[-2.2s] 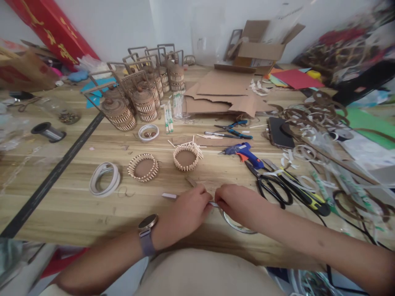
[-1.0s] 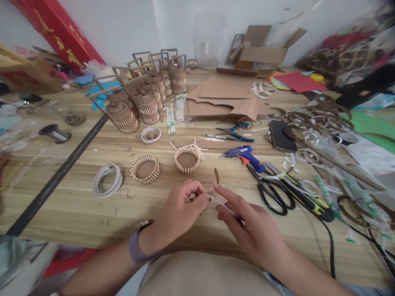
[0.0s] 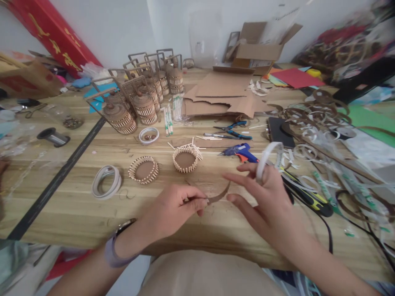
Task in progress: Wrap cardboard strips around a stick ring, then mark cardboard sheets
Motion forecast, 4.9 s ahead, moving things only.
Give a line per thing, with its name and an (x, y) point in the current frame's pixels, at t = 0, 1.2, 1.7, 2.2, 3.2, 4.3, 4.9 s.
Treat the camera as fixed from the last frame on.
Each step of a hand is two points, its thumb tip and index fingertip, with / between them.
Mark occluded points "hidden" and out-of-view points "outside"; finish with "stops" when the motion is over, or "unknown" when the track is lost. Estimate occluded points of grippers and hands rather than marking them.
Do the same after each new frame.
narrow brown cardboard strip: (216, 198) (171, 207) (172, 206) (213, 210) (191, 206) (190, 207) (188, 204)
thin double-sided tape roll: (270, 162) (232, 195) (244, 209) (257, 223) (256, 230) (257, 232) (259, 232)
left hand: (204, 201)/(202, 215) (209, 206)/(210, 199) (206, 210)/(207, 211) (202, 221)/(211, 213) (209, 219)/(217, 212) (211, 220)/(215, 218) (212, 215)/(213, 217)
right hand: (232, 190)/(225, 181) (225, 207)/(218, 199) (230, 200)/(228, 205) (237, 207)/(242, 214) (232, 207)/(237, 213) (236, 206)/(238, 212) (236, 207)/(239, 214)

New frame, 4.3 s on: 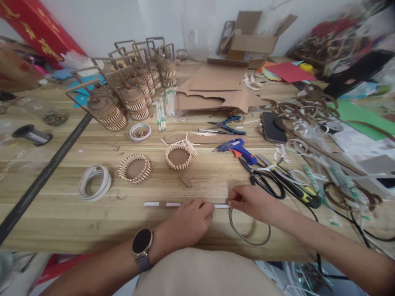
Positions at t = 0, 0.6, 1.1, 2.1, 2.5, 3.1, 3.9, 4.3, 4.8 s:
narrow brown cardboard strip: (184, 204) (182, 201) (219, 205) (207, 175) (212, 183) (218, 185) (210, 178) (212, 177) (222, 196)
thin double-sided tape roll: (249, 225) (251, 225) (245, 208) (235, 181) stops
left hand: (205, 216)/(209, 214) (206, 211)/(207, 213) (220, 205)/(220, 212) (204, 174)/(208, 183) (206, 188)/(214, 183) (178, 192)/(184, 193) (158, 171)/(166, 169) (158, 174)/(166, 168) (190, 187)/(194, 182)
right hand: (229, 201)/(232, 207) (230, 202)/(233, 208) (236, 205)/(236, 208) (231, 193)/(228, 197) (213, 186)/(215, 191) (251, 174)/(251, 177) (253, 176)/(251, 176) (257, 176)/(253, 176) (259, 174)/(258, 167)

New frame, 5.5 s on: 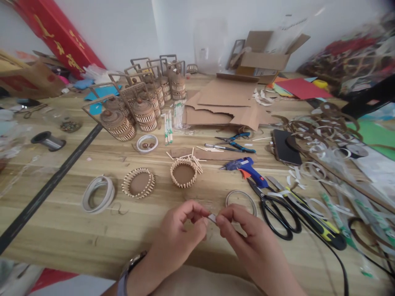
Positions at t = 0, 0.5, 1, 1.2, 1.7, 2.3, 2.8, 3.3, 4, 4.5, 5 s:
narrow brown cardboard strip: (213, 219) (210, 218) (210, 217) (212, 220) (213, 225) (215, 229) (214, 229) (222, 223) (210, 216) (202, 217) (205, 215)
left hand: (205, 219)/(204, 220) (208, 218)/(205, 224) (205, 217)/(204, 223) (206, 218)/(208, 227) (205, 223)/(210, 234) (204, 225)/(208, 236) (204, 228)/(210, 236) (189, 210)/(190, 214) (185, 202)/(187, 208) (208, 222)/(205, 228) (209, 226)/(206, 230)
right hand: (216, 215)/(220, 232) (217, 214)/(216, 231) (219, 220)/(215, 218) (217, 221)/(213, 221) (218, 224)/(216, 229) (219, 224)/(214, 231) (220, 223)/(215, 233) (244, 196)/(244, 205) (219, 218)/(221, 233) (213, 223)/(217, 241) (213, 221)/(216, 237)

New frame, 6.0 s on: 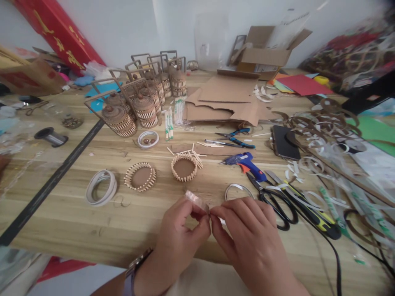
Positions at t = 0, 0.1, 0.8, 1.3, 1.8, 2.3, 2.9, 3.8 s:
narrow brown cardboard strip: (204, 207) (203, 208) (207, 210) (188, 197) (198, 204) (202, 206) (203, 204) (193, 204)
left hand: (201, 215)/(204, 223) (202, 216)/(205, 224) (204, 219)/(205, 227) (184, 195)/(185, 198) (187, 192)/(186, 198) (207, 213)/(202, 220) (209, 218)/(205, 219) (200, 219)/(203, 223)
right hand: (217, 212)/(213, 219) (216, 213)/(211, 220) (219, 211)/(218, 226) (243, 187)/(242, 180) (214, 207)/(214, 218) (215, 213)/(212, 226) (216, 212)/(215, 227) (215, 213)/(210, 219)

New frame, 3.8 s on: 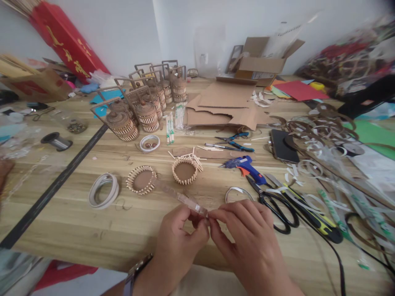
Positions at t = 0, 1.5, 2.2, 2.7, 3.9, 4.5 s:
narrow brown cardboard strip: (194, 206) (195, 208) (197, 208) (194, 199) (206, 206) (204, 221)
left hand: (200, 220)/(203, 225) (201, 220)/(205, 229) (201, 218)/(203, 224) (197, 202)/(194, 221) (197, 218)/(204, 225) (201, 218)/(207, 230)
right hand: (214, 214)/(210, 220) (214, 215)/(208, 222) (214, 210)/(207, 218) (210, 219)/(212, 233) (213, 218)/(208, 217) (218, 225)/(210, 229)

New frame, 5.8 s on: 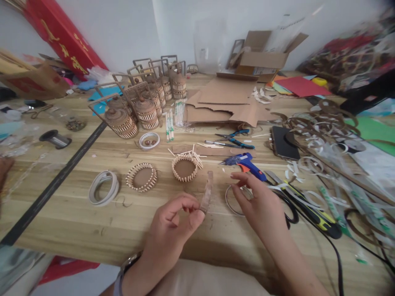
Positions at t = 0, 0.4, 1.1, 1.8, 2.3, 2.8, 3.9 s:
narrow brown cardboard strip: (207, 196) (200, 203) (236, 194) (236, 194) (232, 184) (227, 183) (220, 184)
left hand: (202, 210)/(200, 217) (202, 201)/(199, 204) (222, 230)/(219, 237) (208, 209)/(199, 209) (203, 203)/(199, 205) (202, 206)/(212, 209) (203, 209)/(211, 222)
right hand: (235, 183)/(231, 179) (221, 195)/(220, 201) (229, 198)/(230, 211) (226, 198)/(215, 207) (216, 218)/(206, 213) (225, 215)/(211, 204) (225, 216)/(214, 208)

